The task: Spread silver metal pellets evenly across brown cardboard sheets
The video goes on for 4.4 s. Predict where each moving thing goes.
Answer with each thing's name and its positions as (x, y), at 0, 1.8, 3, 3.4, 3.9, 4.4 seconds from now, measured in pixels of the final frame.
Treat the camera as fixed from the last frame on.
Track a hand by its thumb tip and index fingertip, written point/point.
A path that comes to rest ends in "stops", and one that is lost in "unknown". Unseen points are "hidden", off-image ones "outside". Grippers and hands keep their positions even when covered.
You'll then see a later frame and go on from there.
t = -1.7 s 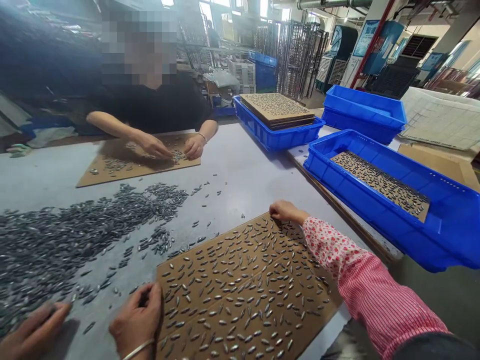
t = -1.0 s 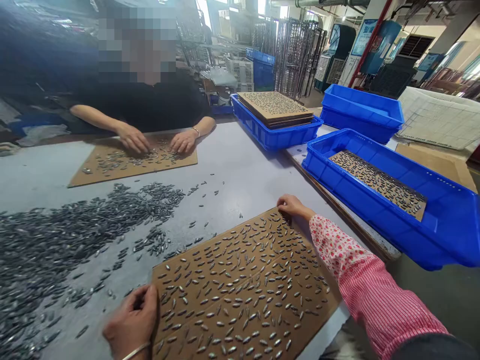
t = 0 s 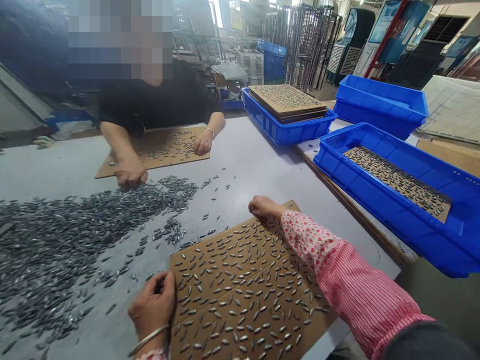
left hand: (171, 274)/(170, 277) outside outside outside outside outside
right hand: (254, 210)/(251, 209) (345, 258)/(339, 259) (349, 284)/(347, 283) (349, 256)/(347, 251) (348, 258)/(346, 254) (347, 258)/(346, 255)

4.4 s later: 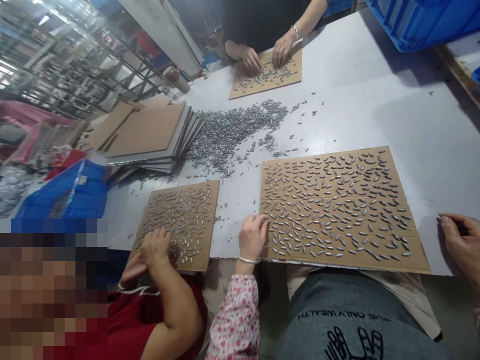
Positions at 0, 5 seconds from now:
left hand: (265, 222)/(268, 219) (260, 252)/(263, 252)

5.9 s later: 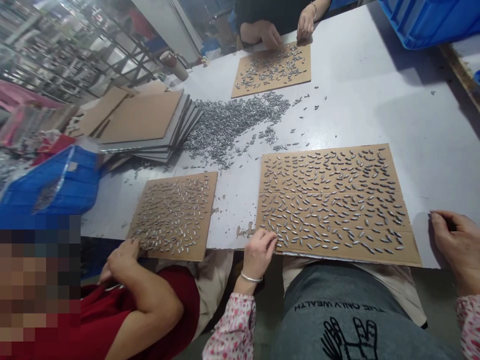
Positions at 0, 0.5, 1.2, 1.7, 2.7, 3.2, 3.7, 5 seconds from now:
left hand: (275, 239)/(277, 238) (274, 236)/(277, 233) (270, 229)/(272, 227) (273, 229)/(273, 230) (276, 224)/(277, 225) (282, 224)/(282, 224) (281, 223)/(280, 222) (319, 220)/(317, 221)
right hand: (435, 216)/(433, 213) (435, 216)/(432, 213) (434, 216)/(431, 213) (435, 216)/(433, 213) (434, 216)/(431, 213) (433, 216)/(430, 213) (432, 216)/(429, 214) (429, 212)/(422, 211)

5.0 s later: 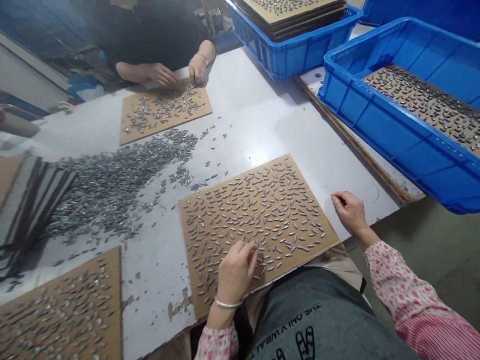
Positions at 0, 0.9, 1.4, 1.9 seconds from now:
left hand: (255, 251)/(256, 251) (302, 218)/(302, 220) (307, 215)/(304, 218) (290, 208)/(290, 208)

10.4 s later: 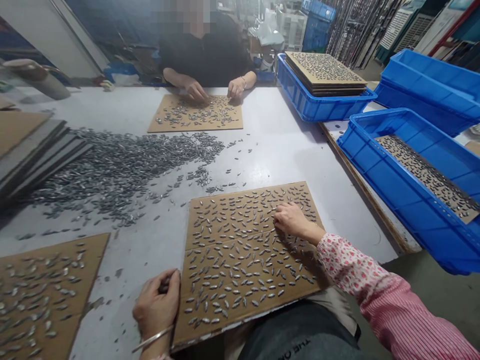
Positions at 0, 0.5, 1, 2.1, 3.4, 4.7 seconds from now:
silver metal pellet: (273, 215) (272, 217) (262, 224) (255, 223) (245, 228) (276, 207)
right hand: (276, 222)/(279, 223) (273, 222)/(274, 222) (263, 232)/(266, 232) (256, 228)/(259, 228) (245, 234)/(248, 235) (275, 209)/(279, 212)

